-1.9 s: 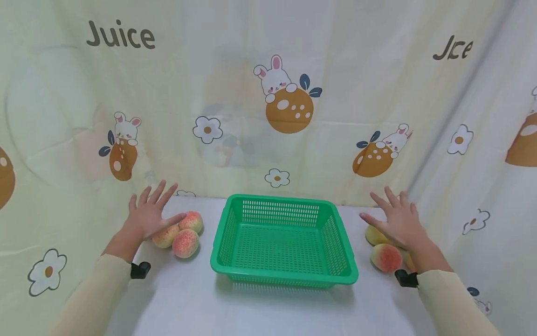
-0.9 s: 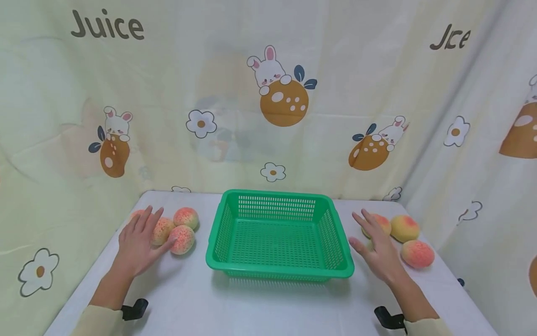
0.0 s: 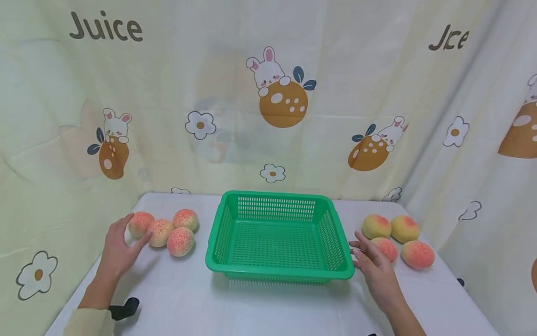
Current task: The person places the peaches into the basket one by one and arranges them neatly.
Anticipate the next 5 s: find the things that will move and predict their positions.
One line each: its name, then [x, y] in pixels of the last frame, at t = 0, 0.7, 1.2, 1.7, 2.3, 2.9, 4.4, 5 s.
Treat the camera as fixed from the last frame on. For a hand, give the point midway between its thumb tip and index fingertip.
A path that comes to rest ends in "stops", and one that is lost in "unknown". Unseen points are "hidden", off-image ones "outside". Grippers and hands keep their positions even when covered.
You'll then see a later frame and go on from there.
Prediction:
left hand: [155, 221] [152, 216] [151, 215] [152, 213] [152, 214] [151, 216] [146, 215] [147, 210]
right hand: [361, 238] [356, 243] [353, 246] stops

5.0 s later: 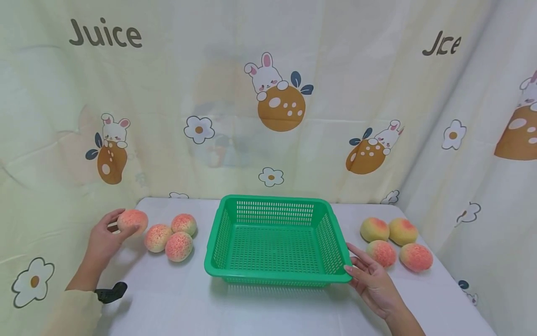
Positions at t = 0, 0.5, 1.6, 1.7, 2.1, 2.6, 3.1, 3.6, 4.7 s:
pink speckled peach: [133, 222] [148, 219] [179, 208] [183, 208] [195, 205] [212, 202] [228, 199] [244, 197] [266, 200]
left hand: [145, 215] [161, 209] [191, 201] [194, 199] [207, 197] [222, 195] [240, 192] [254, 190] [275, 196]

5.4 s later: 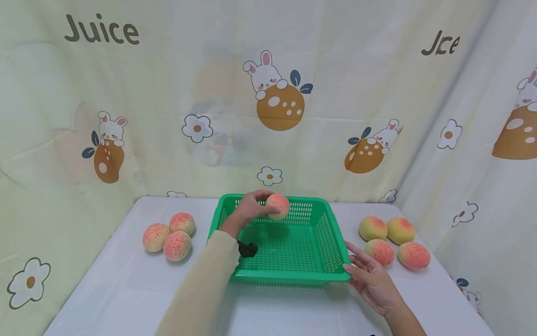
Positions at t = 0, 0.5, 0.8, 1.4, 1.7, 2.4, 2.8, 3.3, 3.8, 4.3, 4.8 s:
pink speckled peach: [277, 206] [283, 211] [288, 215] [298, 222] [301, 224] [305, 226] stops
left hand: [287, 201] [292, 205] [296, 210] [306, 216] [309, 218] [314, 221] [314, 222] [313, 222] [312, 221] [307, 213] [297, 201]

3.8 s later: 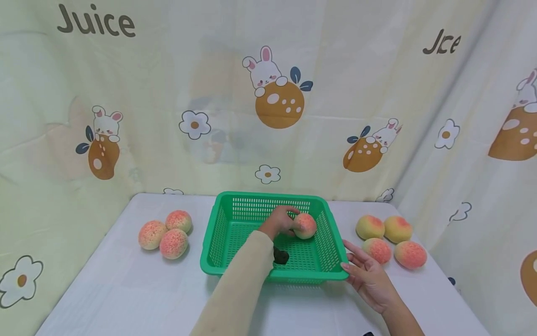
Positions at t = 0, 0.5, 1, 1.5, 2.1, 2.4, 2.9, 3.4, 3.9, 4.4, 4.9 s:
left hand: [310, 220] [305, 212] [295, 200] [281, 202] [255, 209] [235, 214] [195, 220] [168, 217] [149, 218] [165, 224] [168, 227]

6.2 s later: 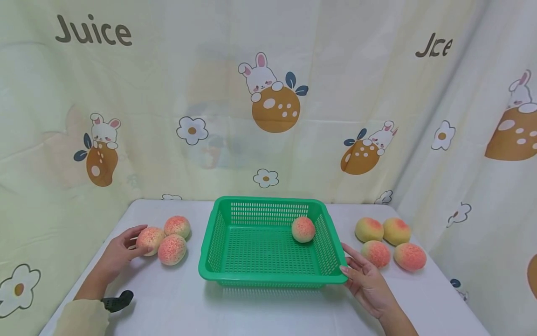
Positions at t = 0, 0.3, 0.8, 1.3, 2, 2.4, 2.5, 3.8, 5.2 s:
pink and yellow speckled peach: [150, 241] [149, 240] [147, 240] [142, 239] [151, 228] [158, 221] [161, 219] [198, 208] [238, 202]
left hand: [165, 233] [164, 233] [160, 231] [156, 230] [164, 220] [171, 212] [174, 210] [210, 201] [250, 197]

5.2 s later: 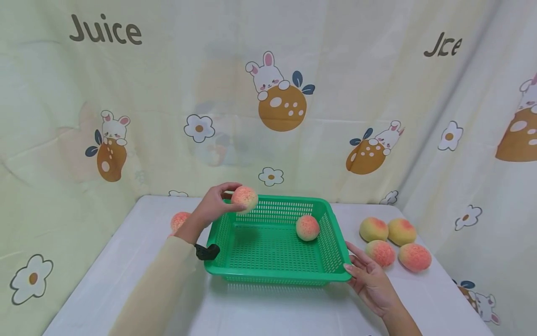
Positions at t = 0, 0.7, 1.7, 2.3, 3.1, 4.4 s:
pink and yellow speckled peach: [244, 200] [258, 208] [267, 219] [272, 224] stops
left hand: [255, 195] [269, 204] [276, 214] [282, 221] stops

